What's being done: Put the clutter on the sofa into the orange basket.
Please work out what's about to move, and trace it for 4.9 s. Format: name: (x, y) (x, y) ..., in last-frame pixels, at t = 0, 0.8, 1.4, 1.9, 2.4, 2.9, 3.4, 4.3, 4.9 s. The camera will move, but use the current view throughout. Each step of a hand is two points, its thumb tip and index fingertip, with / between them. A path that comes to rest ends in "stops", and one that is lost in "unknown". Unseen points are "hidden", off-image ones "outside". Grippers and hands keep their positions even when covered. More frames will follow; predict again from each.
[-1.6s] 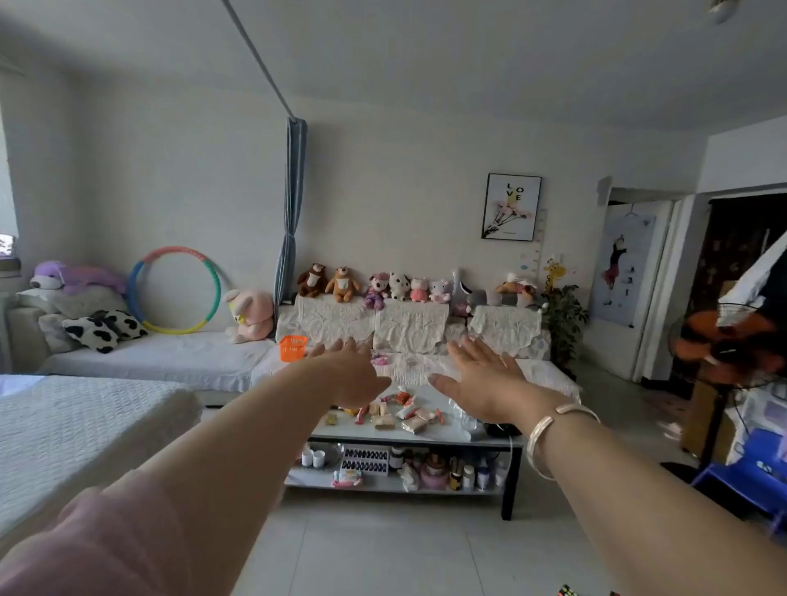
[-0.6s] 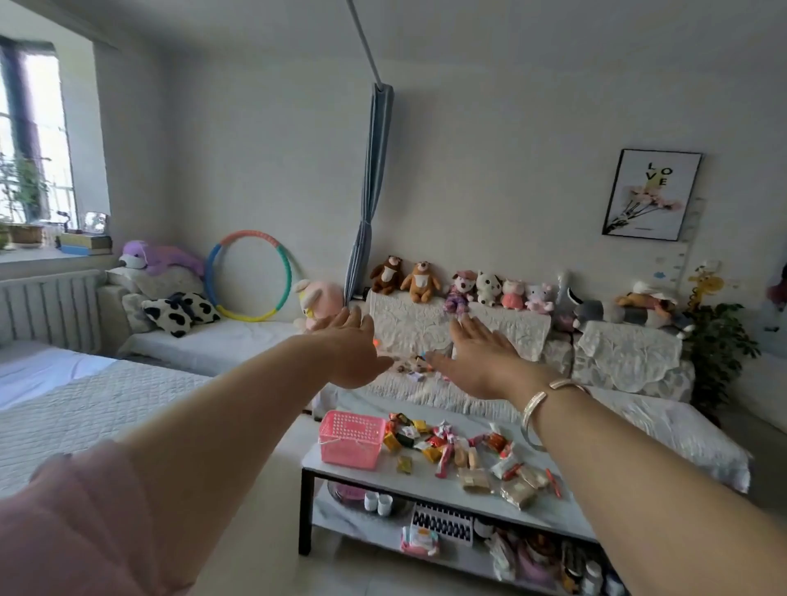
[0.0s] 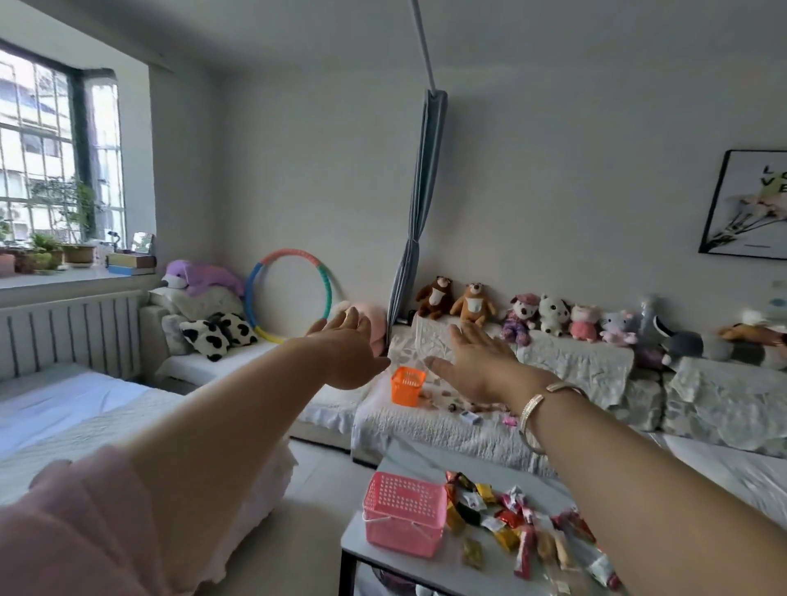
orange plastic basket: (407, 386) (407, 386) (407, 386) (407, 386) (407, 386) (407, 386) (409, 386) (437, 380) (445, 385)
left hand: (388, 352)/(365, 308) (318, 291)/(315, 272) (347, 289)/(349, 275) (376, 301)/(379, 291) (403, 323)/(403, 315) (405, 366)/(404, 357) (398, 377)/(395, 371) (428, 368)/(431, 360) (437, 374)/(440, 365)
right hand: (426, 354)/(452, 318) (338, 291)/(360, 278) (364, 287)/(380, 278) (389, 300)/(404, 294) (415, 320)/(426, 312) (418, 358)/(427, 352) (425, 378)/(434, 375) (456, 397)/(466, 394) (460, 417)/(476, 419)

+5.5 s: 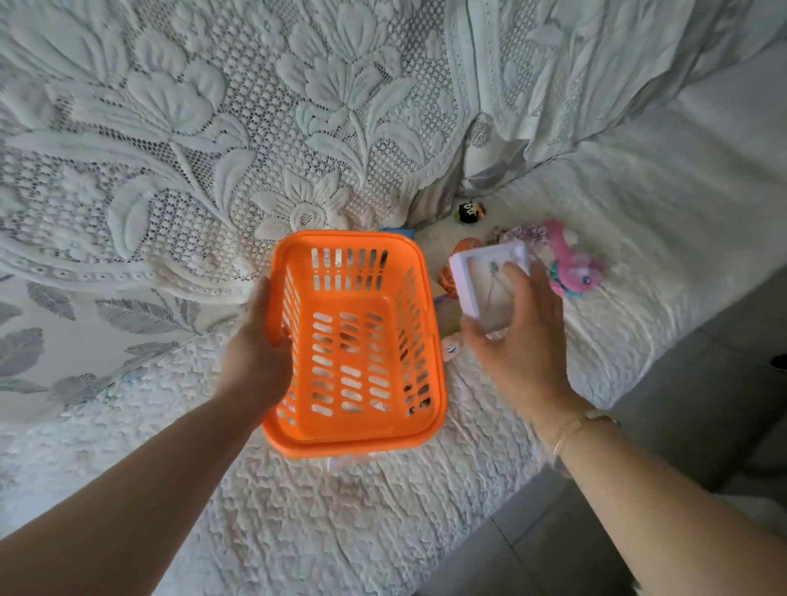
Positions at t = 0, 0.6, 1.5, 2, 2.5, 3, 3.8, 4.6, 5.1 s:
orange plastic basket: (354, 344) (384, 320) (363, 288) (363, 290) (378, 287) (386, 286) (439, 269) (468, 259) (465, 262)
lavender square jewelry case: (492, 285) (376, 382) (374, 316) (379, 317) (390, 319) (401, 319) (452, 295) (483, 278) (485, 280)
small orange bottle: (456, 264) (456, 264) (456, 264) (467, 264) (501, 136) (406, 261) (467, 240) (498, 231) (497, 233)
pink toy pony: (573, 264) (573, 264) (573, 264) (573, 264) (573, 264) (573, 264) (573, 264) (559, 253) (566, 257)
left hand: (289, 330)/(261, 270) (307, 298)/(286, 228) (307, 267)/(284, 208) (309, 270)/(285, 215) (316, 266)/(294, 205) (325, 262)/(301, 201) (392, 244)/(374, 187) (430, 229)/(417, 181) (430, 233)/(417, 185)
right hand: (465, 315)/(499, 269) (400, 381)/(357, 340) (471, 258)/(458, 209) (475, 278)/(465, 256) (510, 165)/(508, 116) (417, 260)/(387, 240) (542, 232)/(553, 206) (549, 278)/(571, 254) (546, 287)/(582, 251)

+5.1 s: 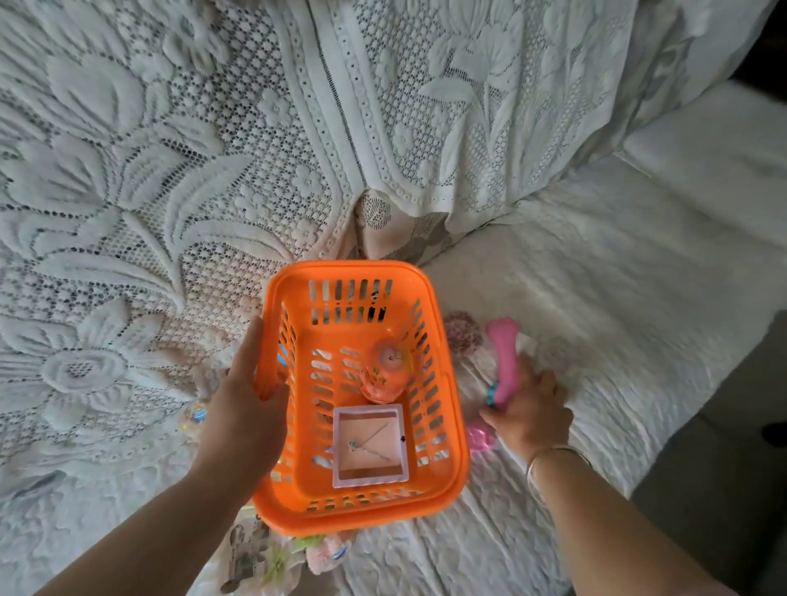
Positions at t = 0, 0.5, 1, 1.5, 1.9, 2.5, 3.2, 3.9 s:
orange plastic basket: (359, 394) (369, 388) (372, 488) (388, 514) (377, 364) (333, 374) (322, 387) (220, 495)
lavender square jewelry case: (370, 445) (379, 448) (387, 587) outside (374, 439) (345, 412) (337, 441) (253, 587)
small orange bottle: (386, 370) (395, 359) (399, 401) (407, 479) (392, 337) (357, 340) (346, 350) (248, 450)
pink toy pony: (505, 362) (545, 222) (342, 221) (250, 420) (298, 293) (296, 308) (267, 318) (118, 412)
pink leopard-print scrunchie: (461, 333) (461, 333) hidden hidden hidden (448, 331) (493, 264) (163, 548)
left hand: (283, 378)/(259, 309) (291, 364)/(253, 291) (260, 457)/(213, 324) (247, 478)/(203, 335) (284, 346)/(245, 257) (266, 354)/(236, 289) (231, 373)/(187, 305) (92, 498)/(29, 404)
right hand: (482, 406)/(524, 354) (506, 291)/(572, 213) (285, 338)/(419, 198) (378, 324)/(490, 166) (518, 223)/(528, 157) (430, 346)/(425, 327) (511, 266)/(499, 237) (322, 396)/(256, 309)

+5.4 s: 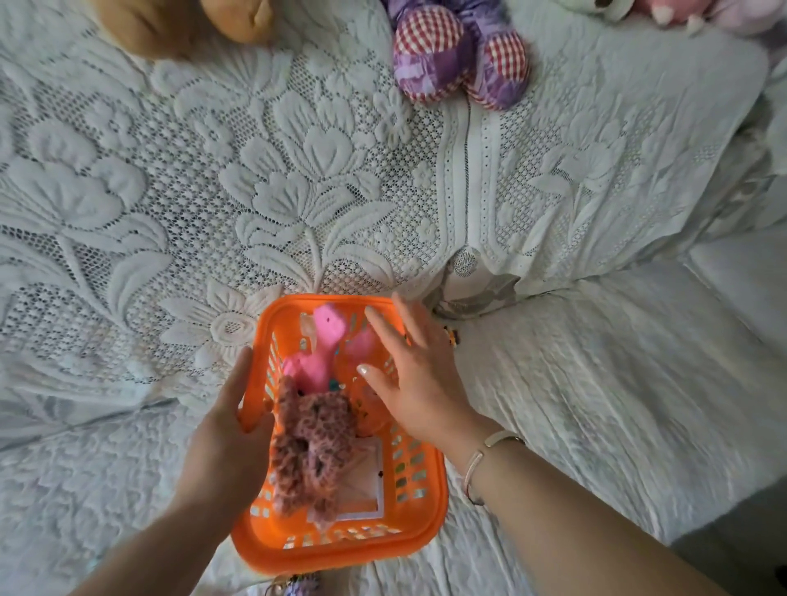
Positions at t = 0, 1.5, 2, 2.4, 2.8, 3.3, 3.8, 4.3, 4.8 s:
orange plastic basket: (341, 433) (344, 414) (238, 476) (171, 502) (181, 473) (177, 471) (172, 490) (155, 498) (131, 485)
lavender square jewelry case: (358, 482) (361, 456) (259, 528) (207, 543) (212, 514) (208, 512) (203, 536) (187, 550) (173, 518)
small orange bottle: (366, 404) (373, 386) (274, 432) (214, 452) (226, 433) (220, 431) (214, 435) (191, 445) (179, 431)
pink toy pony: (316, 355) (321, 345) (203, 394) (138, 420) (153, 399) (149, 399) (129, 404) (103, 413) (103, 401)
pink leopard-print scrunchie: (311, 449) (319, 429) (204, 502) (145, 525) (157, 498) (150, 497) (137, 515) (117, 527) (107, 501)
small black cartoon figurine: (450, 335) (460, 290) (266, 386) (207, 406) (220, 384) (212, 383) (199, 388) (178, 393) (168, 381)
flat blue plastic piece: (340, 354) (340, 354) (340, 354) (340, 354) (336, 355) (347, 343) (350, 278) (160, 404) (150, 394)
left hand: (274, 412)/(253, 342) (282, 400)/(272, 337) (165, 465)/(120, 390) (76, 510)/(23, 440) (122, 482)/(54, 418) (112, 480)/(47, 417) (89, 482)/(11, 416) (67, 504)/outside (53, 483)/outside
right hand: (365, 360)/(370, 308) (455, 304)/(455, 272) (324, 325)/(305, 297) (354, 379)/(353, 334) (354, 369)/(348, 329) (373, 362)/(362, 353) (369, 300)/(359, 268) (316, 331)/(272, 284) (321, 396)/(305, 355)

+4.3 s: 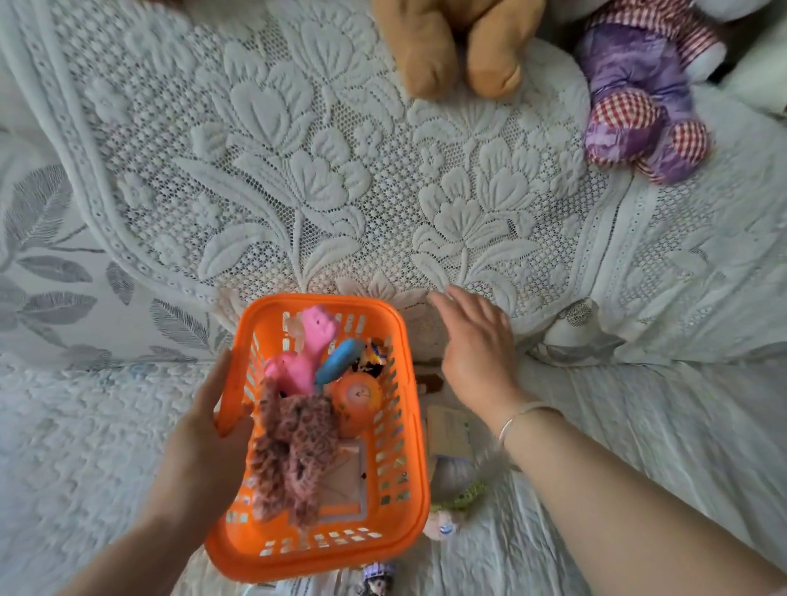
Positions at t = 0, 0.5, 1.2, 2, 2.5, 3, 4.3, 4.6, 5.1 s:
orange plastic basket: (322, 435) (288, 420) (295, 414) (289, 390) (310, 409) (298, 406) (329, 415) (339, 421) (267, 427)
lavender square jewelry case: (341, 487) (315, 459) (320, 452) hidden hidden hidden hidden hidden hidden
small orange bottle: (354, 402) (328, 388) (333, 382) (322, 366) (349, 388) (342, 383) (366, 395) (376, 399) (313, 402)
pink toy pony: (300, 355) (282, 345) (284, 338) (271, 319) (300, 343) (301, 341) (312, 340) (328, 345) (273, 351)
pink leopard-print scrunchie: (294, 449) (271, 426) (275, 424) (255, 417) (283, 435) (285, 422) (297, 431) (311, 428) (248, 429)
small black cartoon figurine: (373, 356) (342, 348) (345, 341) (341, 329) (362, 351) (358, 348) (380, 351) (391, 358) (332, 366)
flat blue plastic piece: (338, 361) (313, 351) (316, 345) (303, 334) (332, 354) (330, 351) (340, 354) (355, 358) (301, 363)
small tan plush doll: (428, 382) (428, 382) (438, 343) (382, 419) (330, 490) (329, 471) hidden (344, 502) (283, 488)
mini book with lilac spine: (449, 433) (449, 433) (449, 433) (449, 433) (449, 433) (442, 426) (277, 508) (288, 498) (216, 495)
mini book with blue-violet spine: (420, 447) (420, 447) (420, 447) (420, 447) (420, 447) (420, 447) hidden hidden (404, 435)
left hand: (255, 417)/(243, 345) (237, 399)/(203, 336) (237, 400)/(221, 335) (216, 363)/(197, 292) (243, 399)/(226, 325) (243, 400)/(227, 344) (257, 400)/(246, 326) (274, 399)/(267, 326) (216, 399)/(205, 334)
right hand: (459, 338)/(435, 288) (420, 398)/(413, 357) (463, 357)/(446, 333) (375, 437)/(308, 414) (480, 487)/(488, 424) (427, 442)/(454, 413) (295, 501)/(294, 428) (501, 485)/(495, 425) (387, 442)/(421, 415)

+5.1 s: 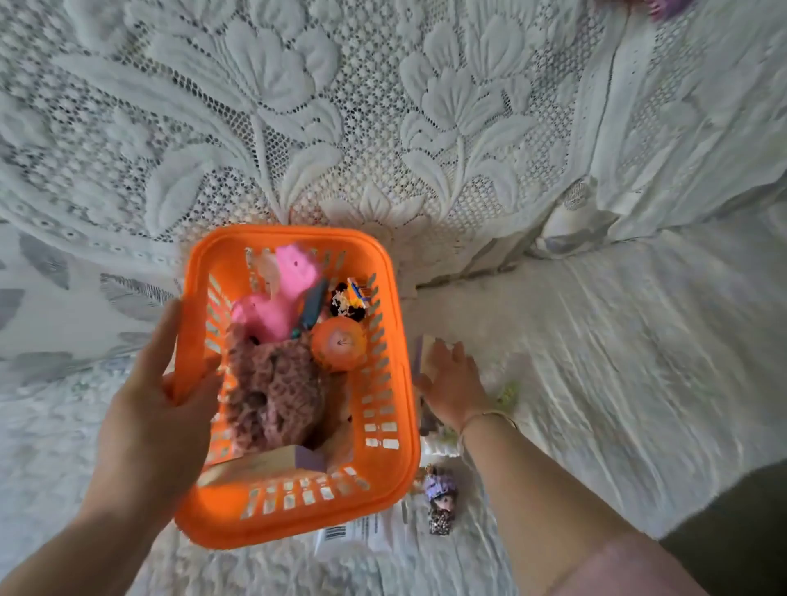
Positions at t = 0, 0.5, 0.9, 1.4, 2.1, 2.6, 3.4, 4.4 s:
orange plastic basket: (295, 383) (301, 383) (326, 374) (314, 386) (264, 384) (267, 393) (284, 404) (314, 379)
small orange bottle: (338, 344) (342, 344) (350, 351) (345, 356) (303, 351) (303, 361) (311, 368) (345, 349)
pink toy pony: (275, 299) (277, 300) (282, 298) (264, 307) (231, 311) (233, 319) (226, 323) (282, 310)
pink leopard-print scrunchie: (274, 391) (282, 392) (289, 398) (272, 398) (243, 400) (240, 409) (240, 412) (291, 386)
small black cartoon figurine: (348, 300) (351, 300) (356, 284) (349, 301) (310, 303) (310, 312) (314, 315) (353, 304)
flat blue plastic piece: (312, 305) (315, 304) (311, 308) (305, 314) (272, 314) (275, 320) (270, 329) (318, 312)
small tan plush doll: (336, 440) (344, 441) (360, 455) hidden hidden hidden hidden hidden
mini book with lilac spine: (262, 467) (273, 467) (287, 483) (274, 485) (257, 488) (252, 504) hidden (300, 484)
mini book with blue-violet spine: (425, 360) (457, 339) (349, 333) (296, 403) (248, 467) (242, 481) hidden (293, 463)
white frilly hair clip: (437, 440) (437, 440) (437, 440) (437, 440) (437, 440) (436, 380) hidden (292, 433)
crocheted pink flower with green stem: (504, 399) (504, 399) (504, 399) (504, 399) (504, 399) (504, 399) (504, 399) (480, 412)
left hand: (225, 369)/(187, 294) (228, 372)/(190, 296) (223, 378)/(183, 294) (209, 392)/(157, 302) (191, 384)/(134, 312) (185, 388)/(134, 316) (170, 414)/(115, 325) (234, 379)/(195, 305)
right hand: (412, 370)/(438, 337) (452, 353)/(458, 332) (375, 364)/(336, 306) (219, 506)/(242, 484) (404, 443)/(415, 376) (451, 396)/(439, 355) (194, 514)/(186, 459) (489, 419)/(475, 403)

